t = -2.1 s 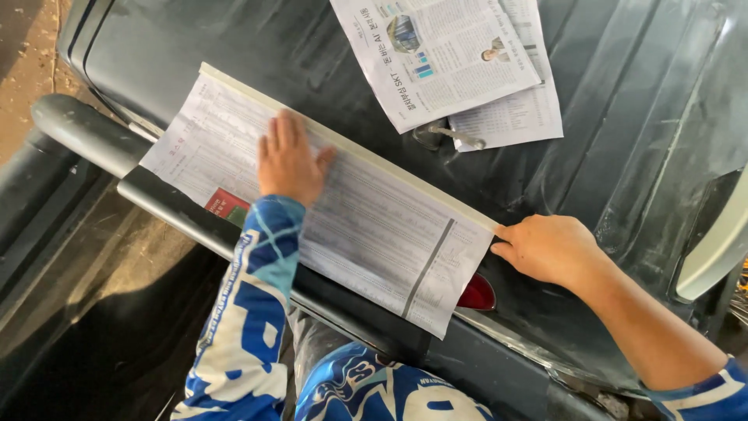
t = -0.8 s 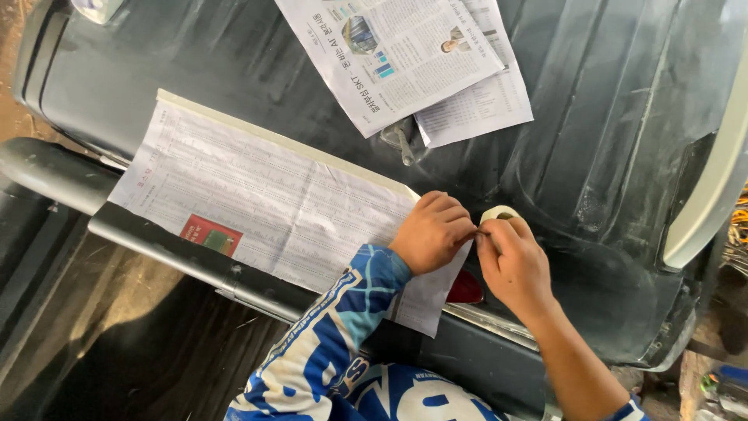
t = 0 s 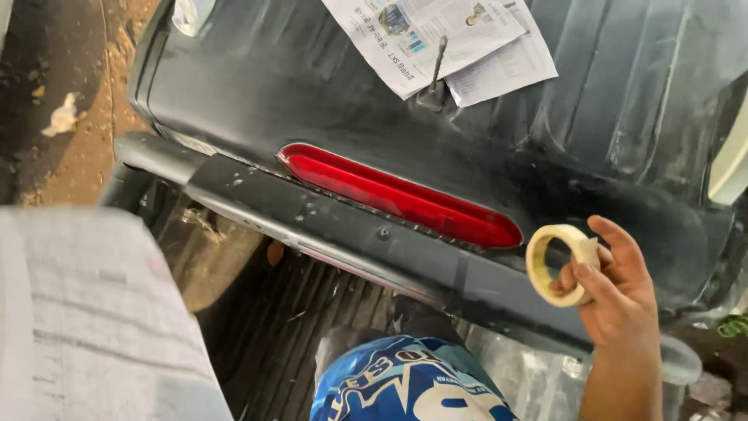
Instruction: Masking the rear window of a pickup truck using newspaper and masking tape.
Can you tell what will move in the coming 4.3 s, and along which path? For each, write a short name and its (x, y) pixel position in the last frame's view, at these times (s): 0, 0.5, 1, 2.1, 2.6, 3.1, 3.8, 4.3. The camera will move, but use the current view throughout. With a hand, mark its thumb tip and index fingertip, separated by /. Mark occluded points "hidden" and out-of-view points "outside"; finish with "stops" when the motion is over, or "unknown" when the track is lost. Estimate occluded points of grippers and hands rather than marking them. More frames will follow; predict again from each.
newspaper sheet with red ad and taped edge: (93, 322) outside outside (434, 280) (492, 268) (517, 271) (483, 273) (471, 263)
roll of masking tape: (561, 265) (408, 412) (437, 412) hidden hidden hidden hidden hidden
left hand: (285, 328)/(265, 331) (305, 374)/(308, 373) outside (463, 257)/(466, 250) (481, 256)/(483, 253) (488, 261)/(488, 255) (438, 247)/(438, 242) (403, 223)/(402, 218)
right hand: (585, 267)/(595, 220) outside/(404, 389) outside/(410, 420) unknown

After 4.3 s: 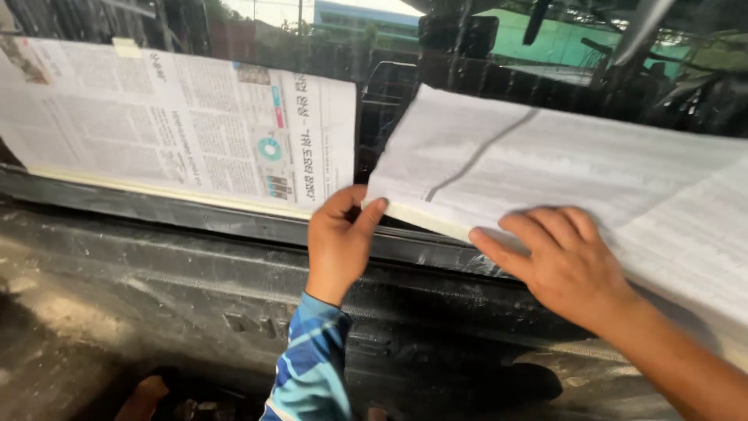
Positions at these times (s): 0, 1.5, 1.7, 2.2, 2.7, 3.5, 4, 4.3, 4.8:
newspaper sheet with red ad and taped edge: (608, 199) (563, 173) (565, 172) (567, 172) (564, 169) (557, 180) (561, 187) (566, 191) (551, 204)
left hand: (383, 205)/(377, 197) (335, 200)/(325, 201) (337, 202)/(329, 202) (338, 202)/(329, 202) (341, 207)/(331, 202) (370, 223)/(355, 204) (393, 228)/(366, 203) (458, 251)/(434, 217) (572, 185)/(525, 204)
right hand: (524, 248)/(474, 231) (460, 237)/(415, 219) (460, 238)/(413, 218) (459, 241)/(415, 214) (454, 239)/(417, 212) (474, 236)/(439, 222) (468, 239)/(440, 219) (480, 262)/(453, 223) (643, 389)/(680, 357)

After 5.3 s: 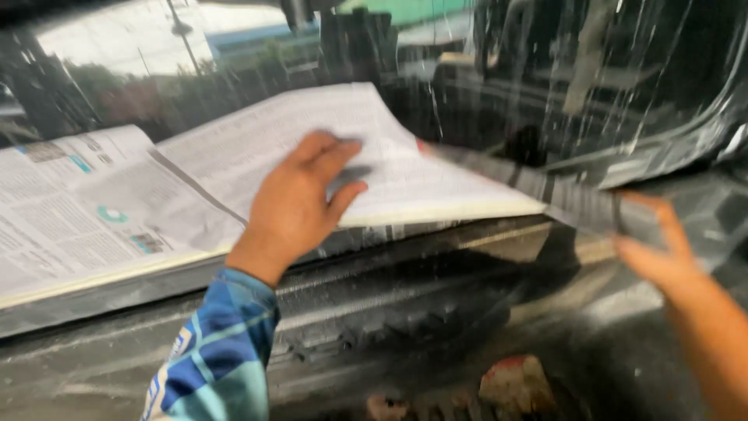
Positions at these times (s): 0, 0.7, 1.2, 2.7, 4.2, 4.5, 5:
newspaper sheet with red ad and taped edge: (392, 164) (374, 159) (371, 155) (355, 169) (363, 162) (387, 153) (390, 165)
left hand: (362, 183)/(356, 146) (324, 237)/(339, 204) (325, 225)/(350, 211) (437, 200)/(470, 184) (426, 197)/(465, 179) (372, 196)/(413, 175) (283, 212)/(285, 162)
right hand: (597, 226)/(602, 211) (558, 168)/(560, 162) (556, 172)/(557, 162) (542, 173)/(554, 166) (487, 212)/(499, 186) (558, 189)/(567, 171) unknown

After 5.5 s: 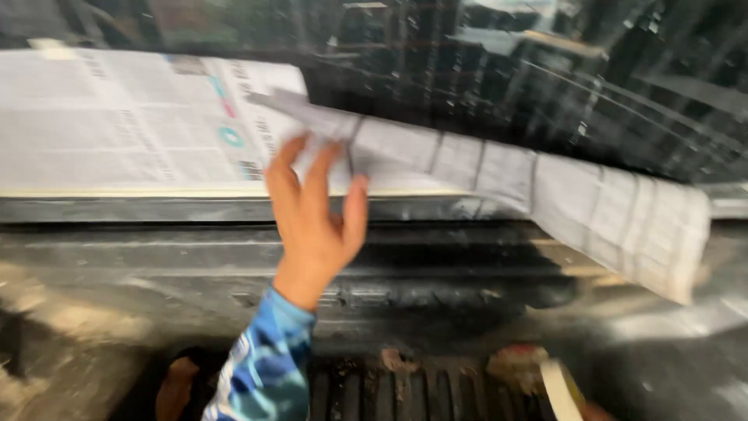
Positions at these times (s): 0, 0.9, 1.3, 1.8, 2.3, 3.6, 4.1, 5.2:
newspaper sheet with red ad and taped edge: (485, 170) (485, 256) (515, 174) (484, 136) (468, 142) (454, 121) (453, 125) (446, 137)
roll of masking tape: (562, 393) (541, 288) (531, 234) (586, 131) (529, 88) (398, 18) (392, 17) (362, 158)
small piece of masking tape: hidden hidden hidden (228, 110) (143, 39) (238, 55) (237, 50) (226, 30)
left hand: (367, 180)/(339, 148) (456, 293)/(457, 281) (382, 225)/(352, 195) (330, 153)/(260, 116) (285, 97)/(186, 53) (242, 51)/(246, 50) (254, 46)/(241, 48) (284, 166)/(281, 155)
right hand: (545, 416)/(537, 394) (489, 298)/(498, 302) (564, 214)/(597, 159) (477, 173)/(495, 117) (419, 148)/(428, 87) (344, 121)/(306, 64) (341, 119)/(301, 61) (354, 212)/(323, 169)

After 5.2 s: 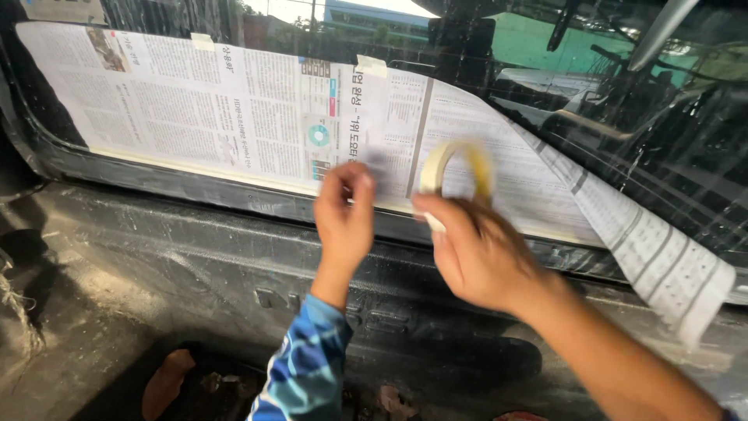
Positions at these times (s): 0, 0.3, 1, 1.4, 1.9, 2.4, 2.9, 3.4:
newspaper sheet with red ad and taped edge: (520, 175) (520, 175) (520, 175) (556, 180) (543, 155) (539, 153) (538, 157) (558, 158)
roll of masking tape: (456, 185) (472, 252) (544, 306) (736, 223) outside outside outside outside
small piece of masking tape: hidden hidden (436, 215) (517, 155) (591, 82) (588, 70) stops
left hand: (370, 179)/(366, 169) (469, 263)/(474, 230) (430, 224)/(426, 218) (514, 180)/(508, 169) (576, 79)/(571, 82) (577, 79)/(574, 73) (565, 60)/(542, 14) (561, 49)/(554, 21)
right hand: (436, 232)/(420, 189) (464, 282)/(477, 216) (551, 311)/(560, 284) (595, 225)/(650, 177) (612, 188)/(688, 134) (608, 187)/(683, 134) (605, 190)/(674, 139) (625, 210)/(690, 167)

